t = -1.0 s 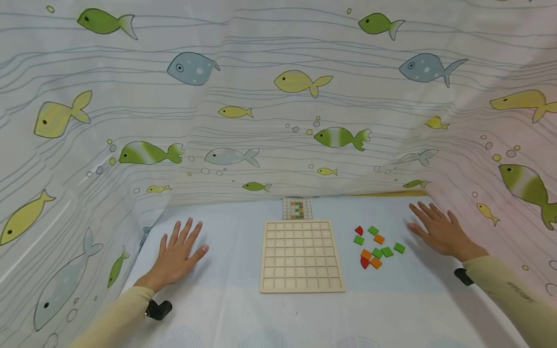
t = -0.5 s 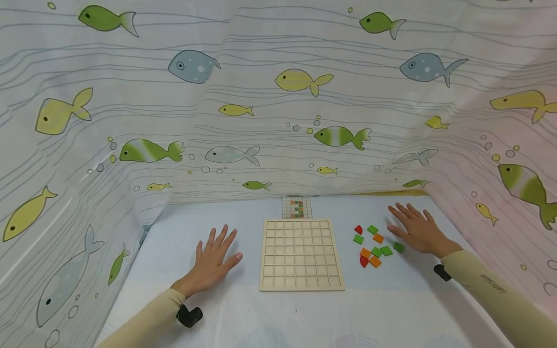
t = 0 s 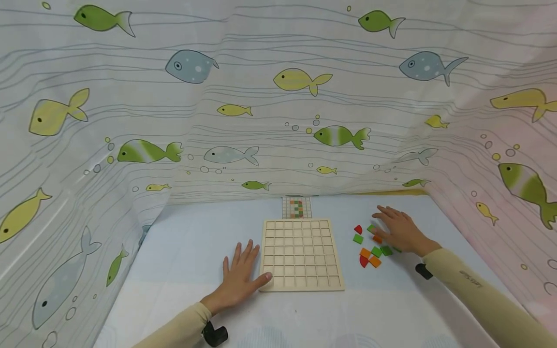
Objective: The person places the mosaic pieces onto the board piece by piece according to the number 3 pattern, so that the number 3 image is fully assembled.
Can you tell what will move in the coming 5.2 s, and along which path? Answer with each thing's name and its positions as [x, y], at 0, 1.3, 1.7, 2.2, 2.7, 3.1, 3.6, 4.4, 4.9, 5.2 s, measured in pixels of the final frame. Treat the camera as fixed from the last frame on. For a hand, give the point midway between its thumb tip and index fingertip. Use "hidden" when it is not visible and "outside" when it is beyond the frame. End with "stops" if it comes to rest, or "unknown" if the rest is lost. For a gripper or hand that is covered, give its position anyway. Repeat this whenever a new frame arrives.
red quarter-circle mosaic piece: [358, 229] [358, 229] [357, 228] [357, 227] [354, 222] [348, 221] [339, 223] [319, 228] [312, 230] [308, 231]
right hand: [369, 225] [354, 230] [352, 230] [352, 230] [351, 225] [345, 225] [335, 226] [315, 231] [307, 232] [304, 232]

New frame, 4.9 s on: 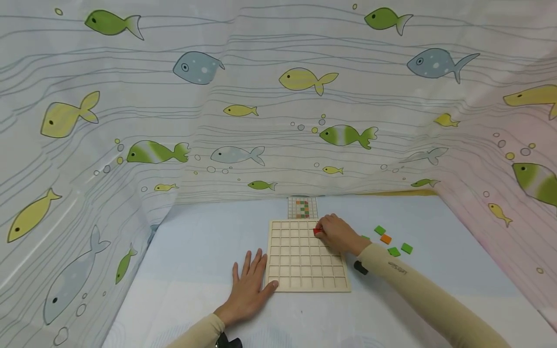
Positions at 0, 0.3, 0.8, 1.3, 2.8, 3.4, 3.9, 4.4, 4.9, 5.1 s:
right hand: [313, 233] [310, 233] [308, 234] [309, 234] [312, 231] [340, 225] [365, 227] [378, 231] stops

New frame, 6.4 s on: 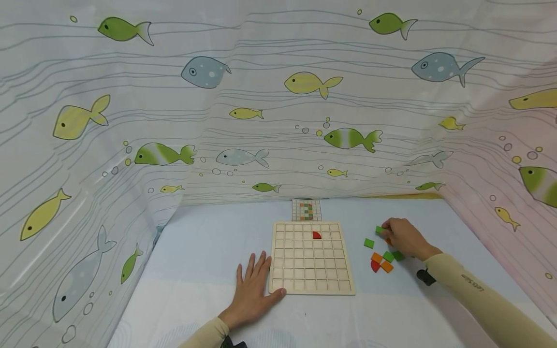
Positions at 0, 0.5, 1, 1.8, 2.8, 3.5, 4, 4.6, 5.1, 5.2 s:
green square mosaic piece: [380, 230] [371, 229] [352, 227] [326, 228] [310, 233] stops
right hand: [379, 233] [369, 231] [351, 228] [325, 230] [307, 235] stops

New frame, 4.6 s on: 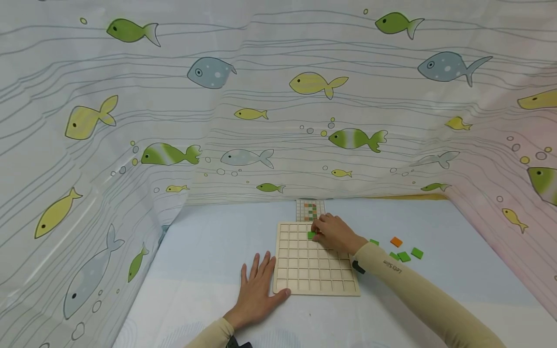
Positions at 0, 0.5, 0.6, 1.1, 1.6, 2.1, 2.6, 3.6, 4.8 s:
right hand: [309, 237] [308, 238] [308, 238] [309, 236] [328, 227] [352, 228] [379, 236] [397, 247] [392, 238]

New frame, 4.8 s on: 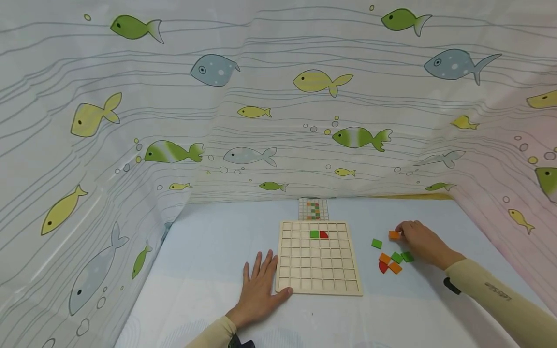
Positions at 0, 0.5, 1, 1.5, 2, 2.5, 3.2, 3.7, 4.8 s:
orange square mosaic piece: [395, 235] [380, 233] [358, 228] [333, 225] [323, 227] [316, 230] [308, 233] stops
right hand: [395, 238] [380, 235] [359, 230] [332, 226] [321, 227] [314, 230] [307, 234] stops

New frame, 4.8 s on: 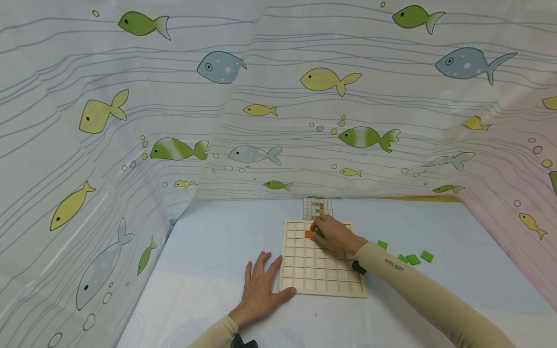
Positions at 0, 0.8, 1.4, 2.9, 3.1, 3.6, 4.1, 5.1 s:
green square mosaic piece: [382, 245] [382, 245] hidden [382, 244] [382, 244] [382, 244] [382, 241] [367, 237]
right hand: [307, 236] [312, 233] [341, 231] [383, 250] [382, 250] [382, 249] [384, 246] [367, 239]

